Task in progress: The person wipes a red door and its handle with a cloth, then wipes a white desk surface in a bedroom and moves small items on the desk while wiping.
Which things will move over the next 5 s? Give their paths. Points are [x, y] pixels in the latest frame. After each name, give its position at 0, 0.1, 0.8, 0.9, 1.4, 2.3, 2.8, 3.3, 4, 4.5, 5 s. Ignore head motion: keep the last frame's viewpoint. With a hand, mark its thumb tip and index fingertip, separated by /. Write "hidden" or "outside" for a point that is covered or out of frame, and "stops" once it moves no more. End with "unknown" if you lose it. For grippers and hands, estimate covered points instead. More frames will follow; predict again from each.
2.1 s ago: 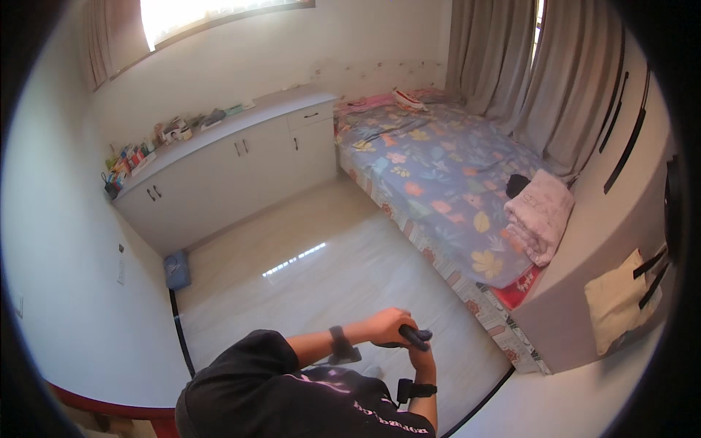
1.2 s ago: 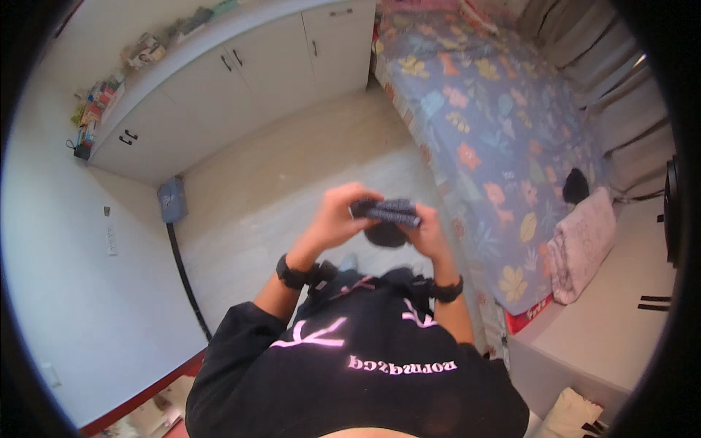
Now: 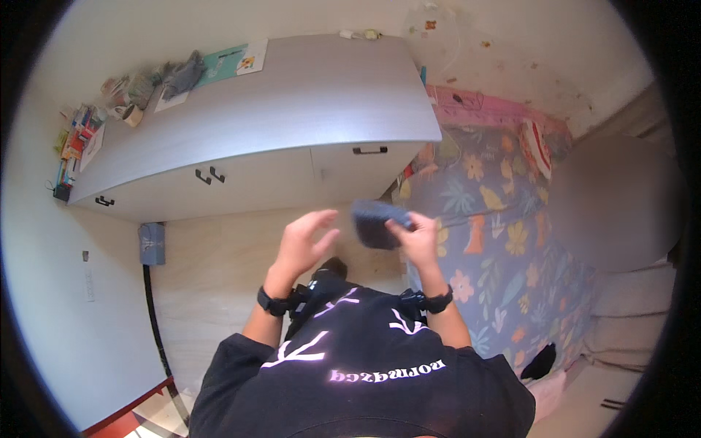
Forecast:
folded dark gray cloth: [379, 223] [415, 183] [342, 123] [342, 126] [365, 113] [359, 90] [230, 117] [216, 139] [398, 69] [324, 63] [294, 49]
left hand: [335, 233]/[333, 215] [319, 206]/[317, 189] [299, 157]/[293, 148] [317, 150]/[309, 135] [374, 129]/[364, 104] [360, 104]/[358, 87] [234, 135]/[224, 116] [203, 159]/[188, 155] [197, 154]/[174, 158] [202, 153]/[178, 155] [202, 149]/[177, 151]
right hand: [390, 223]/[396, 222] [421, 177]/[429, 180] [345, 142]/[343, 124] [355, 143]/[352, 123] [380, 133]/[375, 115] [360, 105]/[371, 89] [227, 130]/[232, 108] [220, 158]/[216, 133] [397, 80]/[412, 68] [329, 77]/[329, 58] [300, 61]/[297, 46]

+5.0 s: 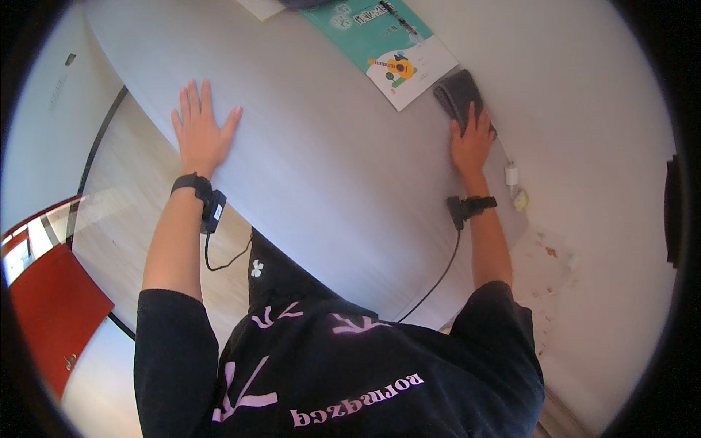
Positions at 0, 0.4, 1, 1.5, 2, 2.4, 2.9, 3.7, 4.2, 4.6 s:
folded dark gray cloth: [463, 104] [379, 211] [463, 151] [394, 181] [316, 172] [261, 151] [194, 105] [134, 44] [116, 19] [111, 9]
right hand: [450, 125]/[470, 105] [376, 238]/[388, 202] [448, 174]/[474, 152] [385, 203]/[406, 160] [301, 201]/[314, 146] [250, 175]/[253, 124] [184, 122]/[184, 85] [127, 56]/[129, 31] [109, 27]/[113, 6] [101, 18]/outside

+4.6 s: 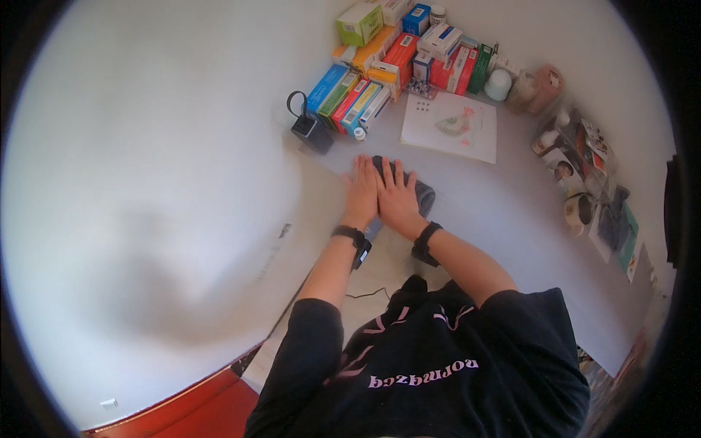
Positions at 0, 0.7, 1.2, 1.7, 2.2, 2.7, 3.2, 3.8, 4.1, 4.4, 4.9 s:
folded dark gray cloth: [399, 188] [385, 181] [504, 246] [592, 318] [604, 317] [557, 291] [543, 288] [577, 322] [586, 325] [595, 334] [607, 349]
left hand: [377, 184]/[369, 160] [368, 188]/[355, 157] [463, 255]/[485, 207] [515, 251]/[522, 219] unknown
right hand: [380, 197]/[376, 165] [372, 195]/[370, 167] [479, 254]/[499, 224] [588, 312]/[602, 310] [605, 315]/[613, 315] [553, 287]/[563, 279] [538, 282]/[547, 276] [577, 319]/[588, 312] [585, 320]/[594, 314] [593, 330]/[603, 325] [603, 348]/[611, 344]

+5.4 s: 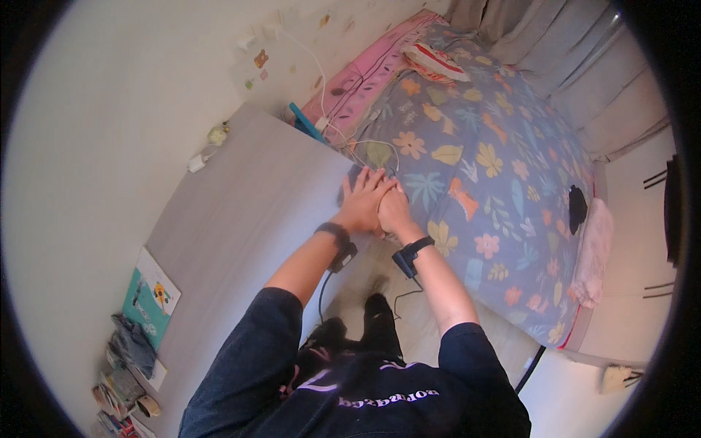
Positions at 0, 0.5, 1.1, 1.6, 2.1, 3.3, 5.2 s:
folded dark gray cloth: [370, 195] [366, 186] [314, 157] [265, 124] [307, 143] [333, 225] [274, 344]
left hand: [377, 237]/[393, 182] [386, 226]/[383, 177] [279, 222]/[249, 215] [281, 219]/[250, 212] [278, 212]/[247, 206] [224, 379]/[206, 388] [223, 382]/[209, 388]
right hand: [366, 206]/[366, 177] [366, 205]/[365, 176] [307, 165]/[311, 137] [255, 125]/[265, 107] [297, 144]/[307, 126] [330, 242]/[314, 214] [297, 346]/[262, 356]

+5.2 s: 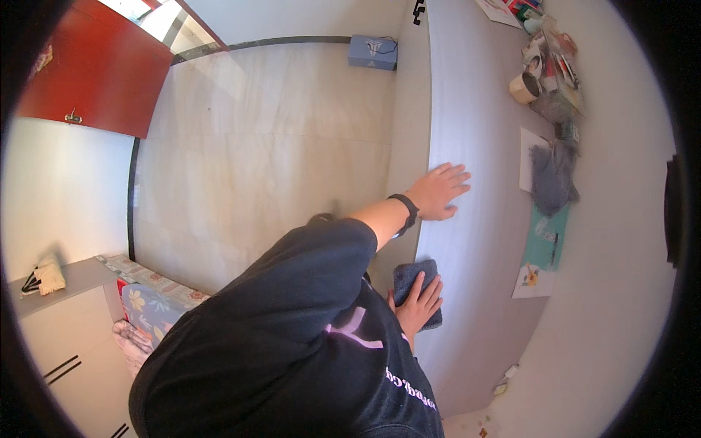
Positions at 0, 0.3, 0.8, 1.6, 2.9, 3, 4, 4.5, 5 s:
folded dark gray cloth: [417, 292] [421, 284] [435, 227] [438, 107] outside outside [425, 12] [432, 55] [438, 101]
left hand: [455, 208]/[468, 186] [447, 212]/[464, 193] [409, 195]/[440, 185] [436, 113]/[459, 112] outside outside [428, 7]/[442, 16] [434, 55]/[450, 62] [430, 98]/[451, 110]
right hand: [392, 293]/[424, 272] [401, 281]/[433, 262] [415, 227]/[452, 205] [408, 100]/[434, 87] outside outside [412, 9]/[421, 7] [416, 43]/[429, 44] [422, 80]/[447, 87]

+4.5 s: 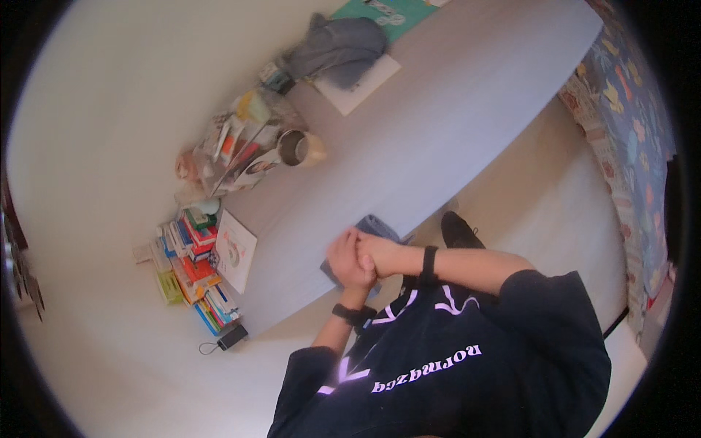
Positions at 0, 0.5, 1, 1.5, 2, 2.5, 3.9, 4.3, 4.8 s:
folded dark gray cloth: [363, 251] [409, 207] [380, 226] [376, 231] [471, 151] [543, 74] [586, 34] [589, 30] [584, 21]
left hand: [370, 252]/[353, 232] [420, 217]/[408, 190] [373, 242]/[355, 220] [380, 239]/[362, 217] [480, 157]/[467, 128] [557, 80]/[547, 57] [603, 41]/[593, 27] [607, 37]/[595, 23] [599, 27]/[589, 13]
right hand: [362, 272]/[349, 261] [400, 236]/[382, 212] [368, 253]/[343, 236] [370, 252]/[350, 237] [456, 176]/[442, 155] [538, 90]/[530, 72] [588, 43]/[580, 22] [592, 40]/[584, 18] [586, 31]/[579, 15]

